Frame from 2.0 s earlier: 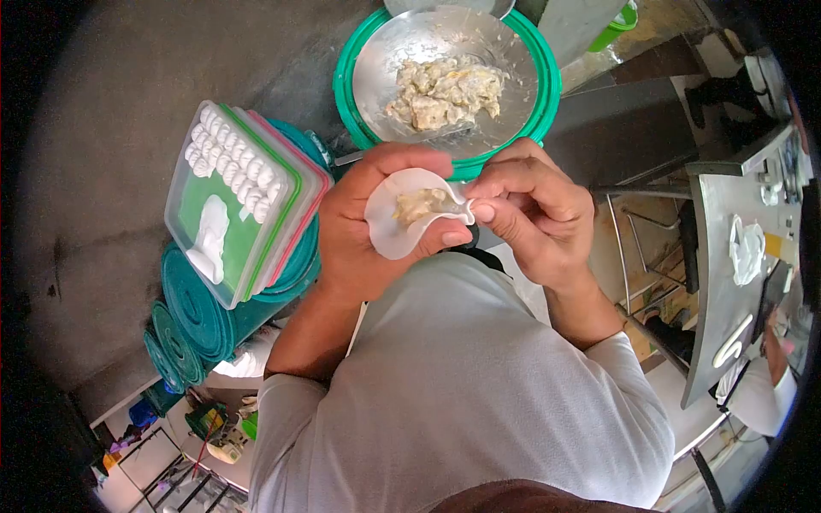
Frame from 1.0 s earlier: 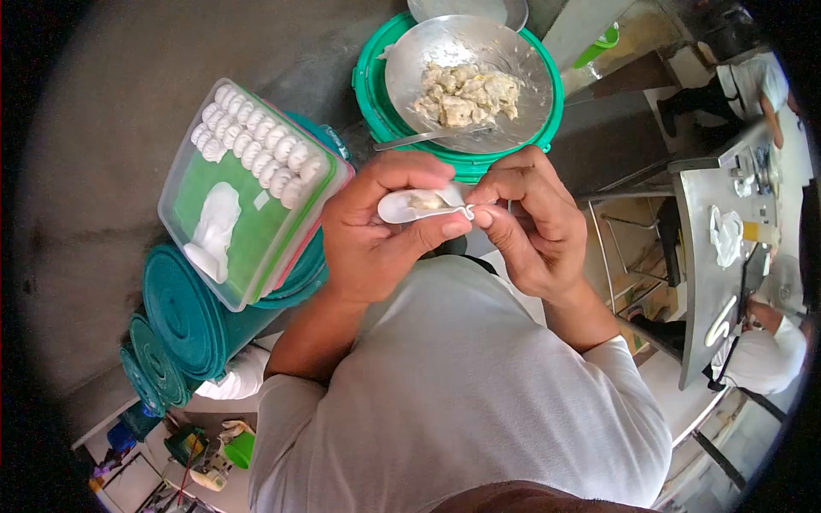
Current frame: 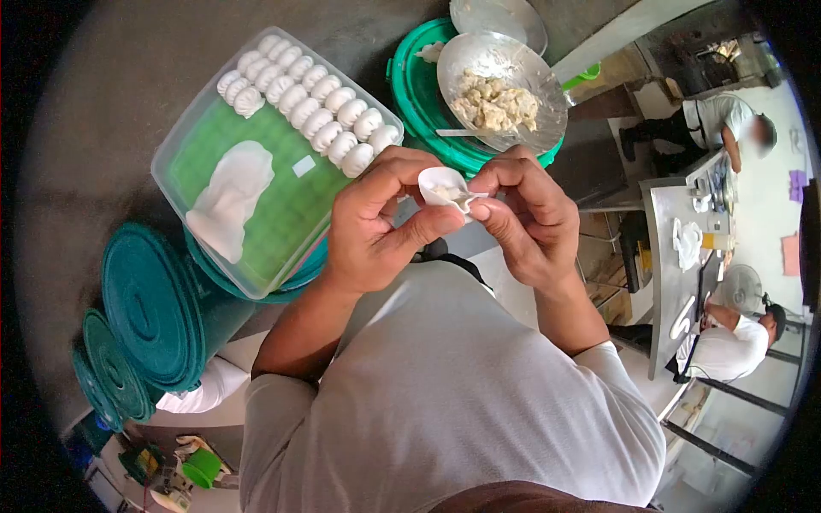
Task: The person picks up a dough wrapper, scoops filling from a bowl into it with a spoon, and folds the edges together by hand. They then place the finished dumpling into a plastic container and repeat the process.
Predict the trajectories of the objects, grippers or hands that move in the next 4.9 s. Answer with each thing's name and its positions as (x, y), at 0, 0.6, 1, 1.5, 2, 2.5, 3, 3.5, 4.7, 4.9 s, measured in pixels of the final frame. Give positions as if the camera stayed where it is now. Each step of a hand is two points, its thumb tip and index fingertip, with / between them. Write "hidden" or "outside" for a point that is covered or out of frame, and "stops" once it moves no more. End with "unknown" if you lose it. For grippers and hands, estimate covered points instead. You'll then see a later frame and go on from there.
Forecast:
white dumpling wrapper with filling: (446, 191) (540, 195) (551, 184) (537, 178) (503, 174) (415, 150) (364, 161) (299, 156) (257, 109) (254, 113)
left hand: (463, 216)/(451, 180) (545, 201)/(535, 173) (557, 183)/(549, 161) (532, 168)/(529, 151) (486, 166)/(482, 149) (398, 148)/(407, 119) (372, 172)/(362, 136) (314, 160)/(295, 129) (268, 114)/(241, 98) (211, 148)/(172, 128)
right hand: (472, 207)/(477, 187) (553, 202)/(556, 188) (565, 188)/(564, 171) (549, 178)/(549, 161) (514, 172)/(512, 153) (447, 163)/(449, 139) (383, 142)/(390, 158) (334, 134)/(342, 152) (343, 157)/(348, 152) (288, 178)/(285, 157)

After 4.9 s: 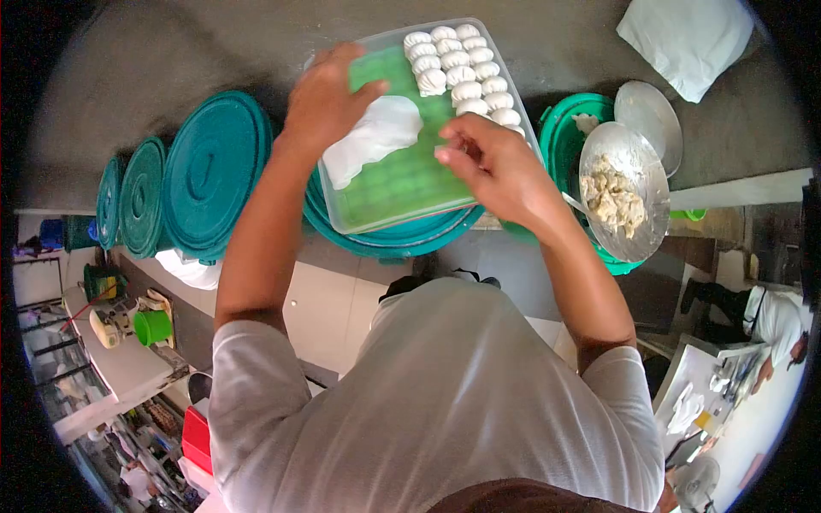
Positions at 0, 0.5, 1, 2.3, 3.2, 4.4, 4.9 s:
stack of white dough wrappers: (372, 137) (359, 144) (353, 145) stops
small scrap of white dough: hidden hidden hidden hidden (389, 107) (435, 100) (588, 98)
left hand: (382, 84)/(356, 44) (326, 135)/(318, 104) (310, 149)/(307, 141) (340, 133)/(347, 116) (304, 140)/(309, 121) (303, 135)/(308, 118) (300, 138)/(302, 122)
right hand: (445, 155)/(450, 137) (365, 121)/(365, 101) (350, 121)/(332, 102) (358, 136)/(367, 125) (390, 109)/(392, 101) (424, 99)/(431, 125) (585, 93)/(589, 103)

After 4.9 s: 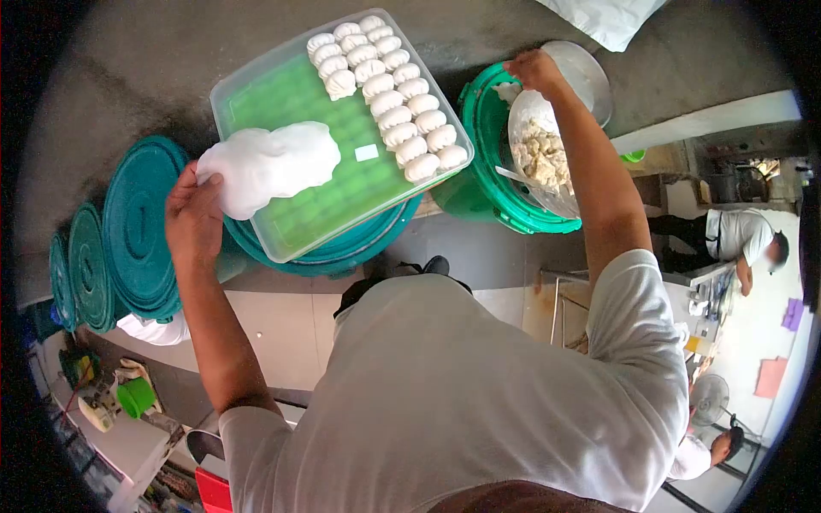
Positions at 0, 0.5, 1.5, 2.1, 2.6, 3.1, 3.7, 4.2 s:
stack of white dough wrappers: (267, 165) (266, 166) (274, 162) (277, 167) (280, 165) (276, 160) (271, 157) (243, 166)
white dumpling wrapper: hidden hidden hidden hidden hidden hidden (321, 136) (346, 148)
left hand: (216, 174)/(215, 157) (217, 174)/(215, 152) (227, 164)/(230, 141) (226, 173)/(229, 149) (229, 171)/(233, 147) (224, 170)/(226, 146) (223, 166)/(223, 149) (306, 142)/(312, 125)
right hand: (503, 61)/(508, 71) (518, 64)/(525, 68) (265, 160)/(291, 145) (262, 166)/(274, 152) (265, 154)/(271, 142) (269, 142)/(280, 136) (324, 122)/(315, 112) (355, 117)/(335, 103)

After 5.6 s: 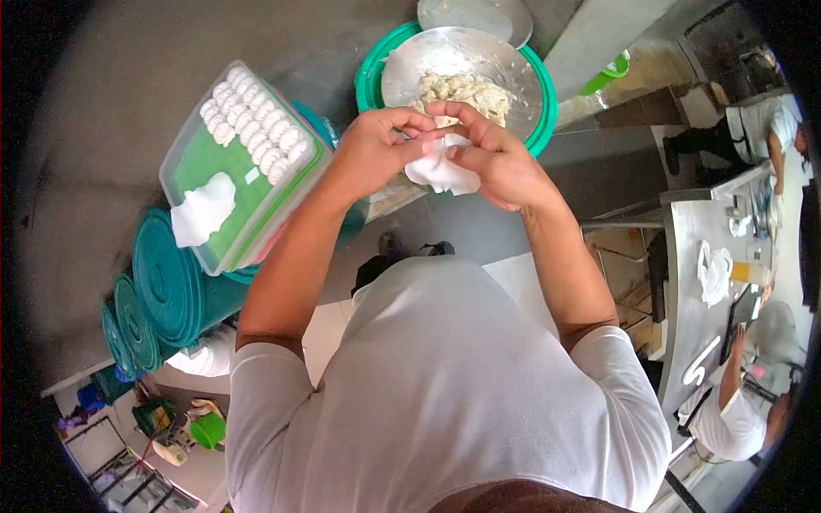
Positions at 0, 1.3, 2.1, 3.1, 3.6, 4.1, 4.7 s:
white dumpling wrapper: (443, 164) (519, 178) (538, 176) (524, 171) (522, 165) (522, 170) (531, 173)
flat metal spoon: hidden hidden (448, 132) (447, 139) (496, 165) (505, 163) (452, 124)
left hand: (432, 145)/(432, 128) (412, 142)/(419, 137) (418, 136)/(433, 125) (412, 149)/(429, 139) (446, 174)/(466, 160) (450, 164)/(472, 154) (423, 136)/(438, 129)
right hand: (450, 155)/(429, 108) (536, 161)/(520, 152) (569, 156)/(545, 153) (548, 151)/(529, 150) (552, 147)/(530, 142) (553, 147)/(530, 146) (557, 152)/(536, 151)

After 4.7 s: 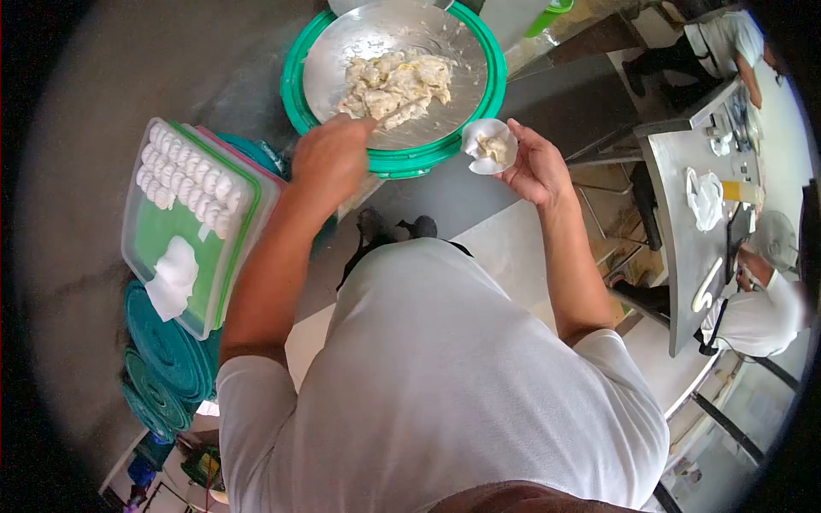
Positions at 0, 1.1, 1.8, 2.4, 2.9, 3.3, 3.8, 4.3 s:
white dumpling wrapper: (489, 146) (490, 146) (489, 145) (488, 145) (476, 150) (479, 147) (453, 127) (423, 143)
flat metal spoon: (387, 117) (390, 116) (394, 124) (389, 134) (426, 157) (445, 157) (328, 149) (328, 149)
left hand: (358, 140)/(374, 126) (350, 141)/(364, 128) (361, 142)/(376, 125) (354, 156)/(368, 141) (378, 179)/(394, 164) (379, 174)/(400, 159) (432, 125)/(442, 124) (388, 172)/(402, 135)
right hand: (513, 117)/(490, 120) (512, 118)/(489, 121) (509, 117)/(486, 122) (510, 117)/(487, 121) (501, 118)/(476, 119) (509, 116)/(482, 117) (471, 102)/(449, 99) (450, 165)/(443, 122)

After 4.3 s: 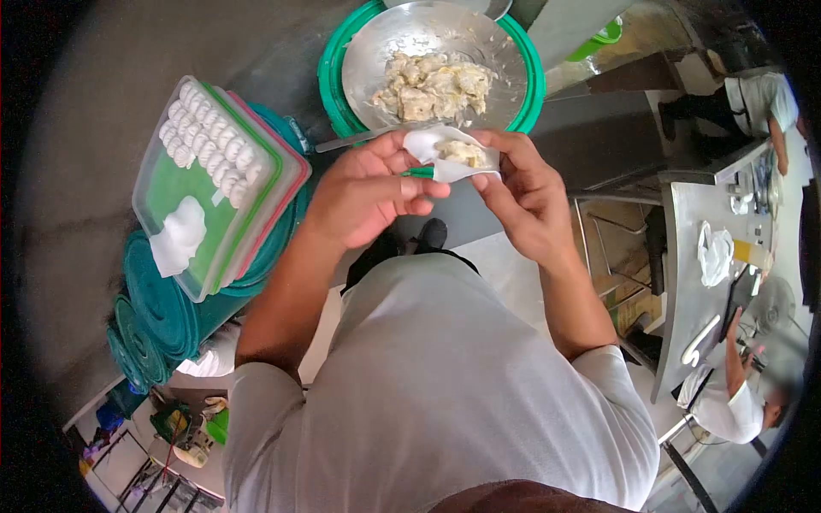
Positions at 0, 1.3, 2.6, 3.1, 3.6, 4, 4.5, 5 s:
white dumpling wrapper: (453, 153) (216, 278) (264, 259) (257, 276) (254, 277) (259, 279) (266, 279) (277, 275)
left hand: (414, 175)/(434, 141) (245, 299)/(220, 256) (281, 276)/(267, 240) (273, 297)/(256, 266) (262, 302)/(247, 264) (262, 298)/(248, 267) (257, 284)/(251, 256) (266, 268)/(253, 247)
right hand: (475, 180)/(477, 135) (224, 289)/(219, 281) (280, 268)/(267, 257) (279, 283)/(262, 277) (278, 289)/(266, 280) (277, 289)/(270, 276) (282, 285)/(273, 270) (287, 275)/(286, 256)

